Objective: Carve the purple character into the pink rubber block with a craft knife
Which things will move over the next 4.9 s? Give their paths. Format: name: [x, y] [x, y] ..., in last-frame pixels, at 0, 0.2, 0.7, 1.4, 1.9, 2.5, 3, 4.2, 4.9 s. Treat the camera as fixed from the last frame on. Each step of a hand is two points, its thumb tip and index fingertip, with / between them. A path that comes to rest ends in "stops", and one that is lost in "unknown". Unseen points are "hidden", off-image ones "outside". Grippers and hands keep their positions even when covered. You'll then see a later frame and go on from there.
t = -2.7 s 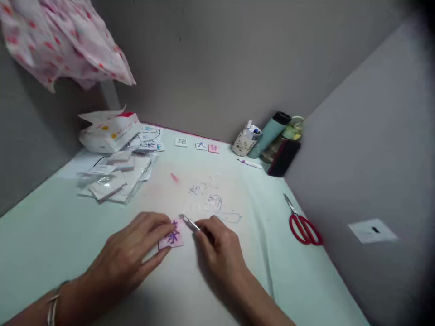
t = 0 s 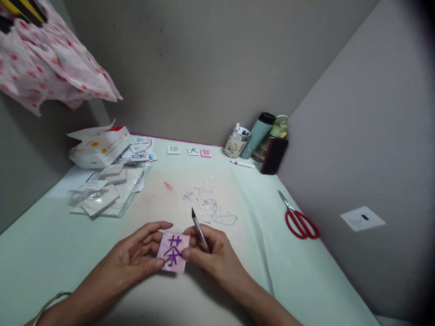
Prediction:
pink rubber block with purple character: [173, 252] [175, 252] [162, 236] [155, 229] stops
silver craft knife: [200, 231] [199, 229] [201, 223] [175, 243] [171, 243] [171, 240] stops
left hand: [168, 257]/[173, 228] [168, 257]/[173, 228] [158, 239]/[160, 219] [155, 238]/[158, 217] [155, 236]/[161, 218] [157, 238]/[162, 219] stops
right hand: [182, 251]/[183, 246] [182, 249]/[182, 246] [203, 229]/[197, 232] [193, 252]/[178, 247] [195, 257]/[176, 248] [190, 252]/[175, 245] [190, 254]/[173, 245] [190, 252]/[173, 243] [190, 250]/[173, 242]

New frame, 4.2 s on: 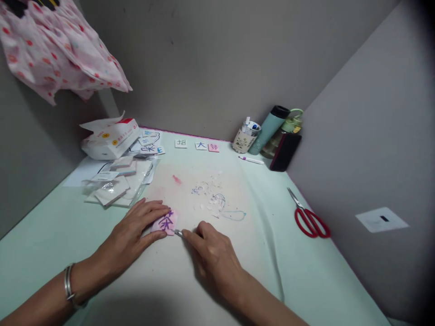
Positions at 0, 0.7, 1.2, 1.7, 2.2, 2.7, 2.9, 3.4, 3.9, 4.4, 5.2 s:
silver craft knife: [180, 233] [180, 230] [181, 233] [182, 233] [182, 229] [186, 225] [188, 223] [187, 228] stops
right hand: [200, 245]/[182, 235] [200, 243]/[183, 234] [199, 243]/[184, 237] [201, 242]/[183, 235] [200, 237]/[184, 230] [204, 235]/[188, 226] [203, 229]/[189, 221] [201, 233]/[190, 227] [205, 230]/[192, 227] [202, 231]/[191, 230] [204, 231]/[193, 231]

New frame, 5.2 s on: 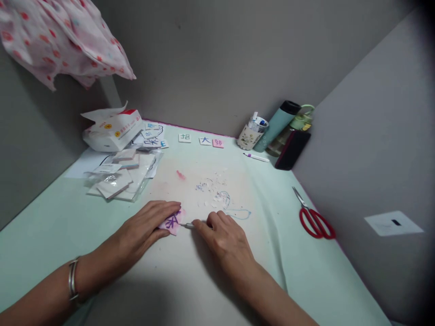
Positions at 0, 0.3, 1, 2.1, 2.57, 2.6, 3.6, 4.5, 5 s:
left hand: [169, 228]/[182, 208] [170, 229]/[183, 209] [169, 229]/[182, 208] [169, 229]/[181, 208] [169, 228]/[177, 208] [169, 229]/[176, 208] [171, 225]/[172, 216] stops
right hand: [208, 227]/[197, 227] [208, 230]/[195, 230] [208, 228]/[197, 227] [208, 228]/[196, 228] [207, 233]/[198, 234] [207, 233]/[198, 235] [206, 233]/[194, 233] [203, 233]/[192, 234] [205, 235]/[191, 236]

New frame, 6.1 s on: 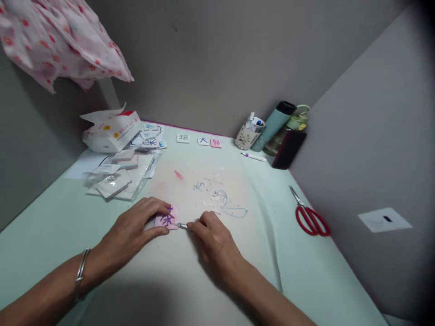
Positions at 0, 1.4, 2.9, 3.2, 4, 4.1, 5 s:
pink rubber block with purple character: [167, 217] [166, 217] [166, 217] [166, 218] [166, 217] [164, 217] [155, 205]
silver craft knife: [184, 225] [183, 225] [184, 224] [183, 223] [192, 218] [196, 214] [190, 231]
left hand: [167, 224]/[169, 215] [167, 224]/[169, 214] [167, 224]/[170, 214] [167, 224]/[169, 215] [169, 227]/[169, 205] [170, 228]/[169, 203] [161, 212]/[148, 180]
right hand: [198, 232]/[187, 232] [199, 233]/[187, 233] [199, 231]/[187, 230] [197, 230]/[187, 229] [201, 223]/[192, 221] [205, 220]/[195, 218] [204, 231]/[199, 240]

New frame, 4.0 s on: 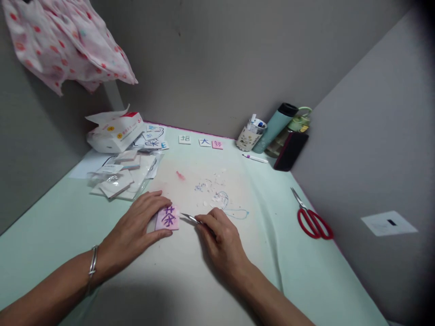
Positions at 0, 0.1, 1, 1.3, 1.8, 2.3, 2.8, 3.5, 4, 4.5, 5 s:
pink rubber block with purple character: [167, 217] [166, 217] [157, 205] [163, 212] [162, 212] [163, 212] [165, 217] [166, 217] stops
silver craft knife: [194, 219] [197, 215] [191, 232] [194, 231] [207, 212] [192, 226] [202, 216] [201, 215] [198, 222] [190, 231] [185, 232]
left hand: [171, 227]/[171, 205] [171, 228]/[171, 203] [162, 213]/[151, 180] [166, 221]/[162, 189] [168, 222]/[164, 191] [167, 223]/[164, 192] [169, 226]/[167, 194] [169, 227]/[169, 196] [170, 227]/[171, 197] [169, 227]/[171, 204] [169, 226]/[172, 205]
right hand: [202, 223]/[193, 222] [206, 221]/[196, 218] [205, 232]/[200, 241] [208, 228]/[201, 233] [215, 219]/[209, 226] [208, 224]/[204, 232] [210, 222]/[206, 224] [214, 221]/[207, 227] [213, 221]/[207, 227] [200, 233]/[191, 232] [200, 235]/[190, 236]

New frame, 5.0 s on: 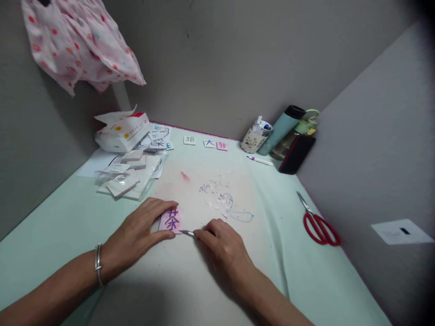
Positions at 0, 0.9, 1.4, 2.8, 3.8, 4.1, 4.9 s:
right hand: [205, 237]/[195, 238] [206, 239]/[194, 237] [205, 238]/[194, 235] [207, 234]/[195, 233] [205, 233]/[194, 232] [205, 230]/[192, 227] [205, 236]/[192, 230]

